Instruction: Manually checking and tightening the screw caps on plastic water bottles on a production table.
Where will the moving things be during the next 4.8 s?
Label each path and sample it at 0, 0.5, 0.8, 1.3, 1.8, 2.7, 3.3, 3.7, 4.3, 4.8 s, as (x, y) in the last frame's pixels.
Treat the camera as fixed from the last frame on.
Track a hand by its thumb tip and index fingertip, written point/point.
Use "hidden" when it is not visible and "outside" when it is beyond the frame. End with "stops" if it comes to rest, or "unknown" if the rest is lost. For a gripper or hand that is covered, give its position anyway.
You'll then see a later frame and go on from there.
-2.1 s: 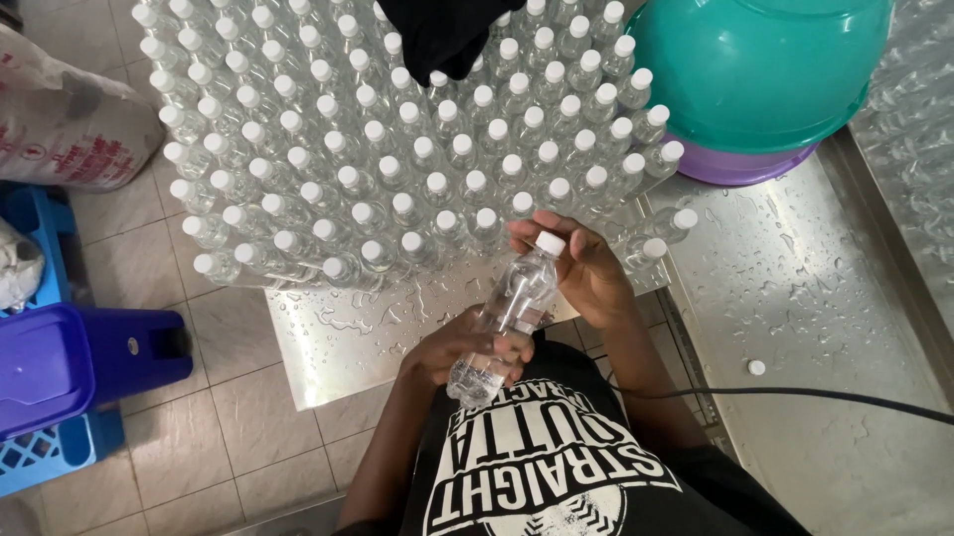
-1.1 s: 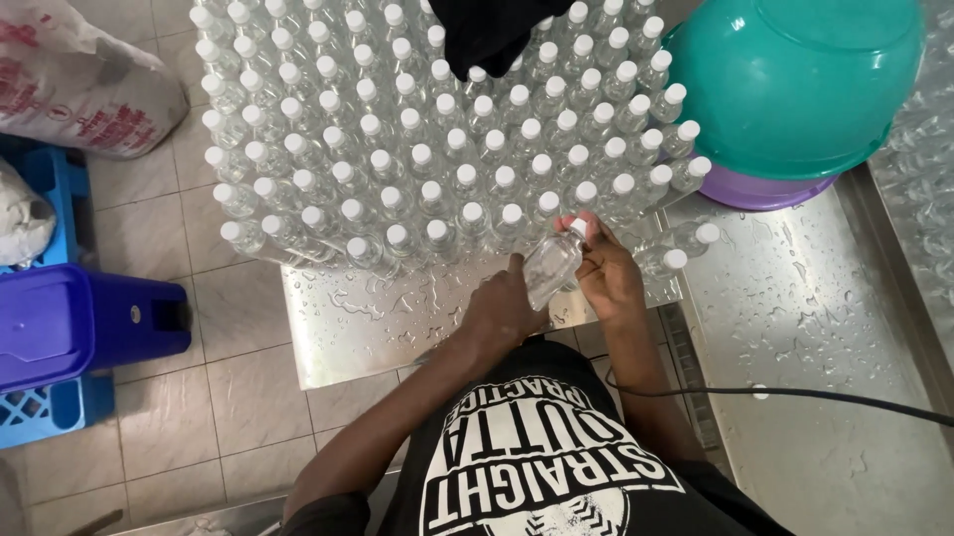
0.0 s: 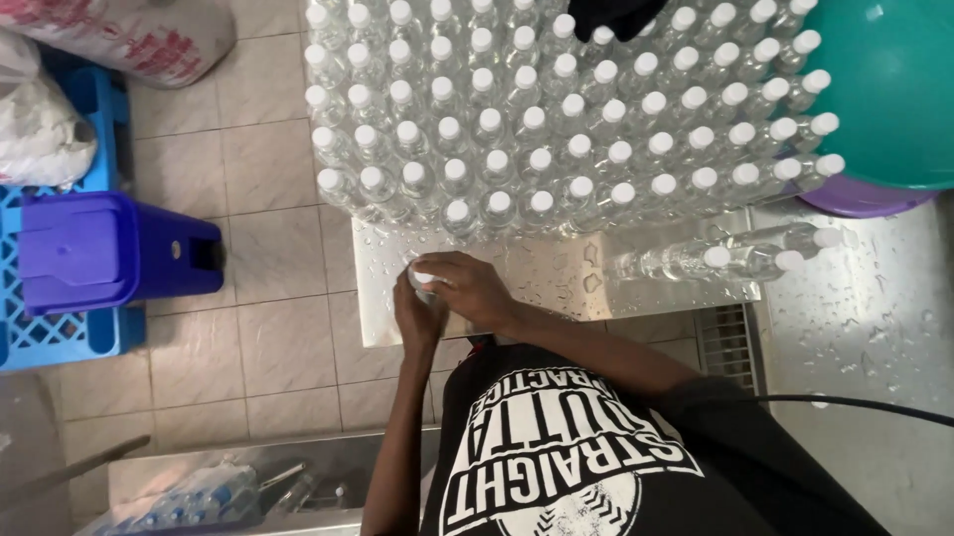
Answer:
clear water bottle with white cap: (426, 286) (410, 236) (406, 235) (420, 231) stops
clear water bottle with white cap: (678, 262) (678, 262) (678, 262) (678, 262) (677, 270) (642, 281) (653, 275) (659, 277) (652, 284) (665, 280)
left hand: (445, 292)/(415, 260) (437, 247)/(390, 223) (432, 244)/(384, 227) (486, 285)/(444, 273) (635, 313)/(623, 264) (651, 300)/(641, 267) (666, 301)/(652, 258) (665, 311)/(671, 260) (651, 316)/(662, 263) (670, 313)/(656, 256)
right hand: (423, 288)/(414, 270) (712, 243)/(712, 223) (901, 275)/(908, 268) (741, 267)/(760, 237) (694, 271)/(698, 242) (717, 241)/(700, 223) (730, 229)/(709, 210) (722, 229)/(714, 201) (724, 234)/(709, 208) (748, 234)/(727, 196)

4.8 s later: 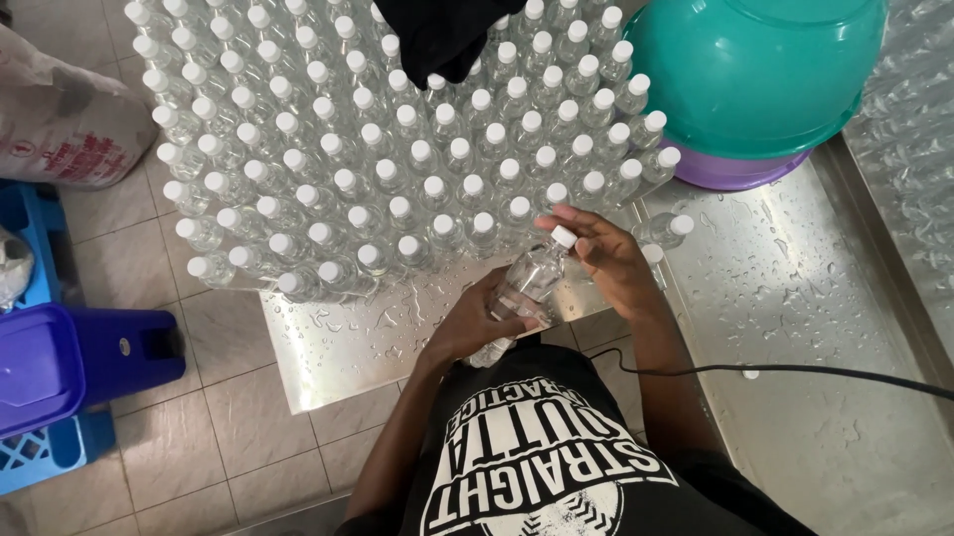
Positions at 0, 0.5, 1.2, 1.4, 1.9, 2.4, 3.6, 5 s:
clear water bottle with white cap: (523, 293) (526, 285) (522, 299) (528, 316) (521, 318) (528, 338) (382, 335) (259, 305)
left hand: (529, 325)/(520, 270) (537, 318)/(509, 259) (536, 330)/(518, 276) (520, 339)/(544, 303) (503, 319)/(542, 330) (503, 325)/(556, 339) (398, 354)/(361, 324) (314, 305)/(263, 305)
right hand: (572, 239)/(558, 204) (565, 238)/(564, 217) (575, 239)/(564, 217) (596, 244)/(565, 213) (584, 244)/(564, 227) (607, 257)/(586, 233) (434, 308)/(420, 282) (761, 312)/(785, 295)

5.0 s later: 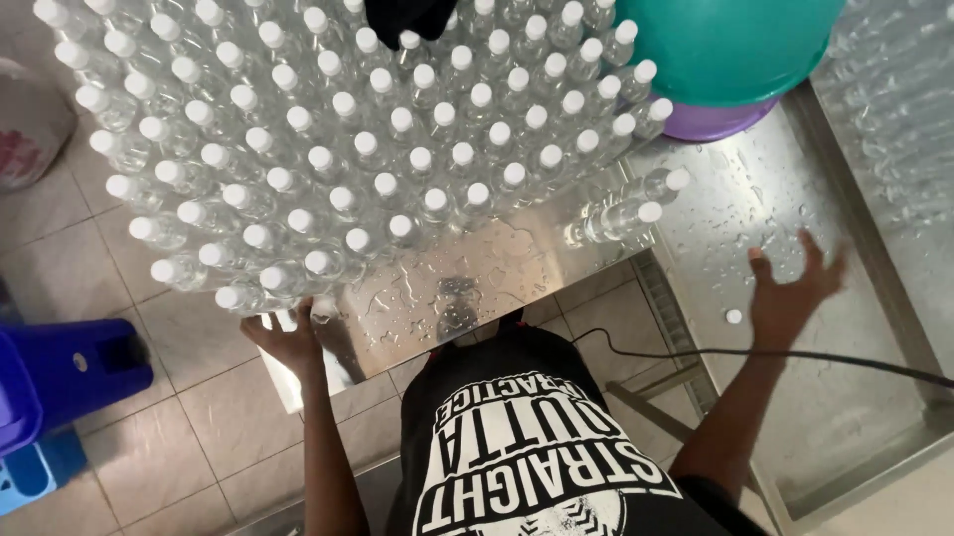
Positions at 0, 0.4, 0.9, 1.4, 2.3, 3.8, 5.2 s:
clear water bottle with white cap: (614, 223) (614, 211) (565, 240) (496, 276) (494, 266) (507, 297) (516, 301)
left hand: (309, 292)/(253, 298) (328, 308)/(258, 332) (509, 303)/(482, 253) (532, 298)/(494, 253) (532, 275)/(502, 247) (516, 323)/(544, 278) (516, 316)/(552, 298)
right hand: (768, 246)/(792, 226) (624, 210)/(649, 189) (594, 231)/(608, 204) (534, 218)/(517, 205) (540, 201)/(521, 191) (571, 260)/(553, 225) (591, 256)/(555, 207)

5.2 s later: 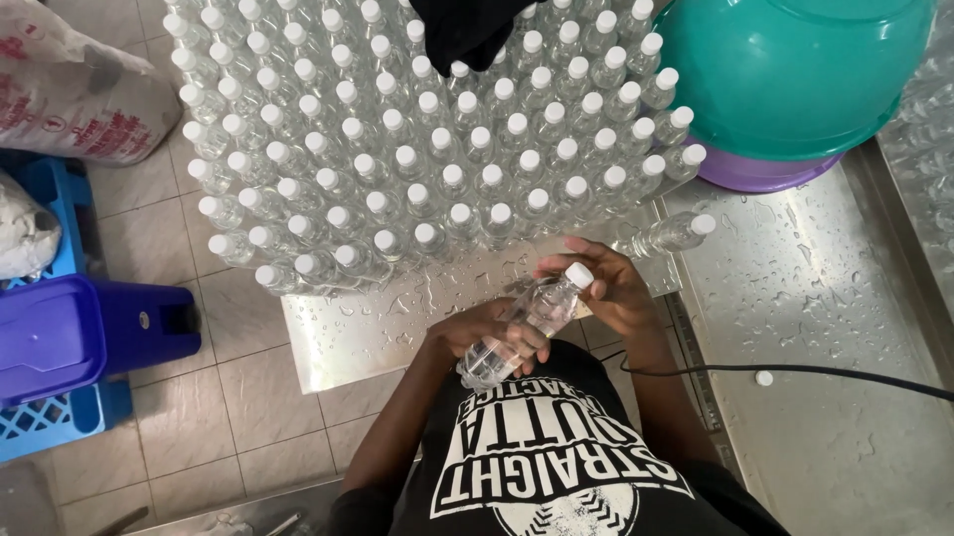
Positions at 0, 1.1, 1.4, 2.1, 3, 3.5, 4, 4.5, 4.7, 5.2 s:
clear water bottle with white cap: (525, 326) (531, 317) (537, 321) (557, 295) (345, 332) (236, 305) (242, 290) stops
left hand: (516, 337)/(556, 327) (524, 304)/(557, 317) (530, 300)/(565, 322) (567, 305)/(558, 273) (385, 329)/(335, 317) (296, 294)/(245, 291) (284, 302)/(221, 274) (286, 314)/(234, 312) (307, 334)/(288, 332) (548, 296)/(545, 273)
right hand: (593, 291)/(567, 240) (601, 253)/(587, 240) (611, 251)/(591, 231) (610, 258)/(602, 250) (453, 303)/(449, 286) (507, 283)/(502, 270) (489, 280)/(485, 268) (691, 229)/(727, 212) (688, 233)/(740, 204) (660, 242)/(724, 197)

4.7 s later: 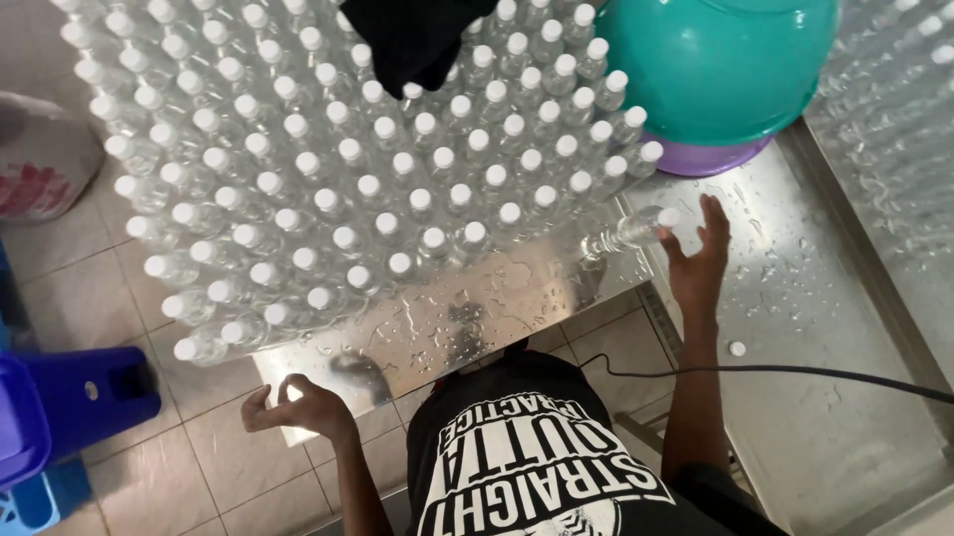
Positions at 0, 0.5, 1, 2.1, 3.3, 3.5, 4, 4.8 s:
clear water bottle with white cap: (629, 232) (630, 232) (540, 289) (506, 301) (537, 321) (529, 305) (539, 318) (546, 314)
left hand: (289, 387)/(268, 390) (535, 309)/(528, 287) (574, 318)/(553, 275) (527, 322)/(518, 290) (534, 353)/(562, 309) (552, 335)/(545, 293) (544, 342)/(568, 312) (543, 322)/(572, 324)
right hand: (660, 230)/(703, 195) (633, 241)/(686, 189) (567, 263)/(576, 206) (583, 259)/(575, 240) (603, 270)/(579, 233) (588, 252)/(579, 233) (615, 253)/(591, 224) (622, 252)/(601, 225)

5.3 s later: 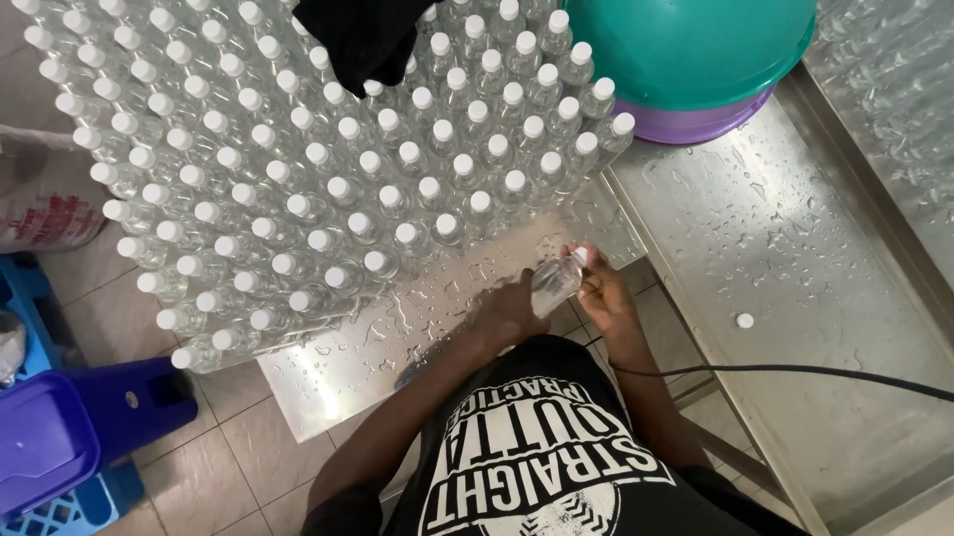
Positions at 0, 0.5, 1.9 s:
clear water bottle with white cap: (549, 287) (558, 292) (628, 182)
left hand: (560, 328)/(532, 276) (564, 297)/(578, 269) (566, 325)/(544, 299)
right hand: (589, 249)/(583, 240) (615, 271)/(613, 264) (613, 198)/(650, 155)

